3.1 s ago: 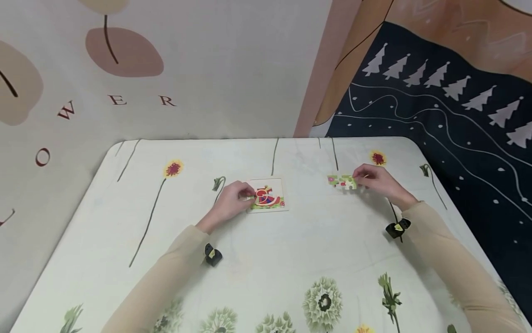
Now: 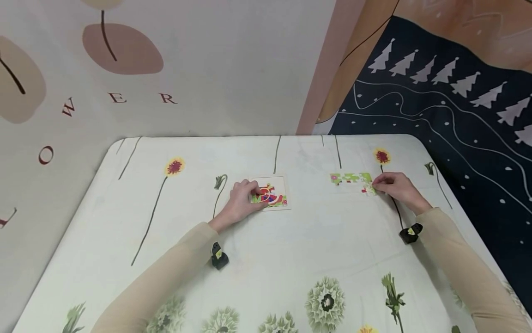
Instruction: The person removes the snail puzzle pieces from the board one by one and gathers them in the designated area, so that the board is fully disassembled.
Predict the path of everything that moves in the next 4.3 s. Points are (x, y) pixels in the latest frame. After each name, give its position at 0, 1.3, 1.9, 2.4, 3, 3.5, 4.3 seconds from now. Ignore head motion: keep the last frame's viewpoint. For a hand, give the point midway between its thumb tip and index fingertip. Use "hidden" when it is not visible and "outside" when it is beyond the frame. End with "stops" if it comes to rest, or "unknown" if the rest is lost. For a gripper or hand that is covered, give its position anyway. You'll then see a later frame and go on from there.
right hand: (367, 185) (321, 175) (288, 180) (270, 184) (264, 187) stops

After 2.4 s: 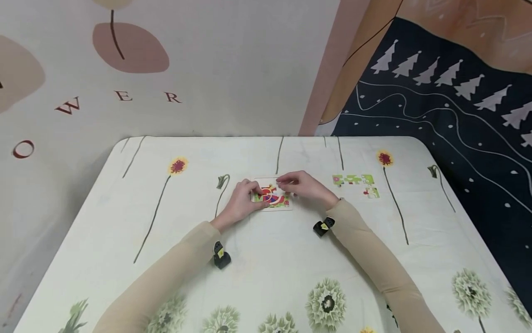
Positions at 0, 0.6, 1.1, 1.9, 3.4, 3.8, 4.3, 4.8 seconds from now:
red, yellow and purple snail shell puzzle piece: (272, 192) (272, 192) (272, 192) (272, 191) (288, 183) (300, 183) (317, 183) (332, 182)
right hand: (272, 184) (265, 187) (266, 187) (264, 186) (284, 176) (296, 177) (314, 177) (330, 176)

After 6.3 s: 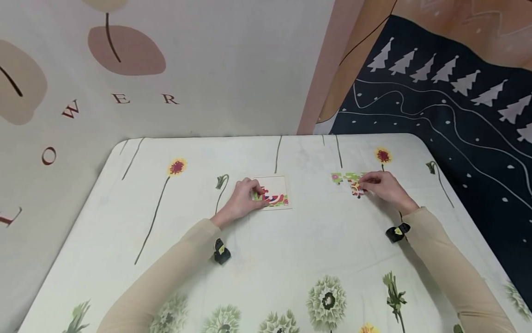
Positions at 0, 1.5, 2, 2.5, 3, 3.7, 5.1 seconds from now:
left hand: (258, 201) (257, 200) (252, 201) (248, 202) stops
right hand: (353, 184) (356, 179) (333, 181) (307, 185) (278, 188) (257, 187) (256, 185)

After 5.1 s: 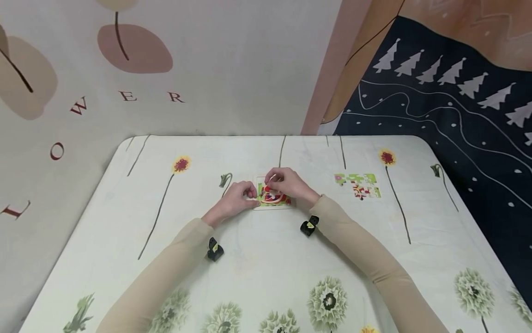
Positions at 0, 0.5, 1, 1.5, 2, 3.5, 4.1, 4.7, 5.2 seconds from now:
green puzzle piece with large red patch: (265, 189) (274, 188) (284, 187) (297, 187) (308, 186) (344, 189) stops
right hand: (259, 184) (268, 184) (278, 183) (292, 182) (303, 182) (338, 185) (340, 186) (339, 186) (333, 185)

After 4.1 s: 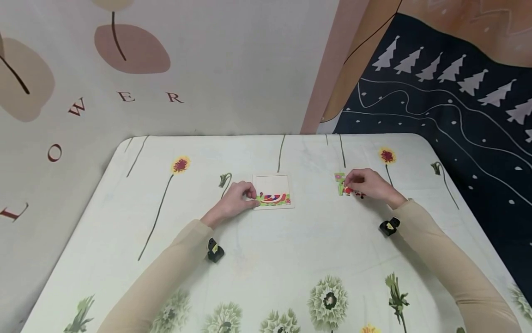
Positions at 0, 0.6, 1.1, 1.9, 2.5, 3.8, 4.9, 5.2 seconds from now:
green and red corner puzzle piece: (284, 198) (284, 198) (284, 198) (284, 198) (284, 198) (286, 198) (323, 197) (333, 196)
left hand: (249, 202) (249, 202) (250, 202) (268, 198) (269, 199) stops
right hand: (339, 185) (339, 185) (333, 184) (311, 189) (285, 194) (281, 194) (317, 189) (329, 189)

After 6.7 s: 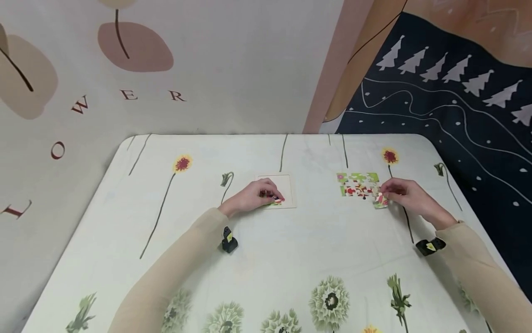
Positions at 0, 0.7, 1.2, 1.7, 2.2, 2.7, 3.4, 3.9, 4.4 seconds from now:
left hand: (272, 201) (272, 201) (272, 201) (272, 201) (269, 199) (257, 196) stops
right hand: (375, 193) (375, 196) (377, 197) (377, 196) (367, 194) (346, 195) (305, 196) (281, 194) (274, 195)

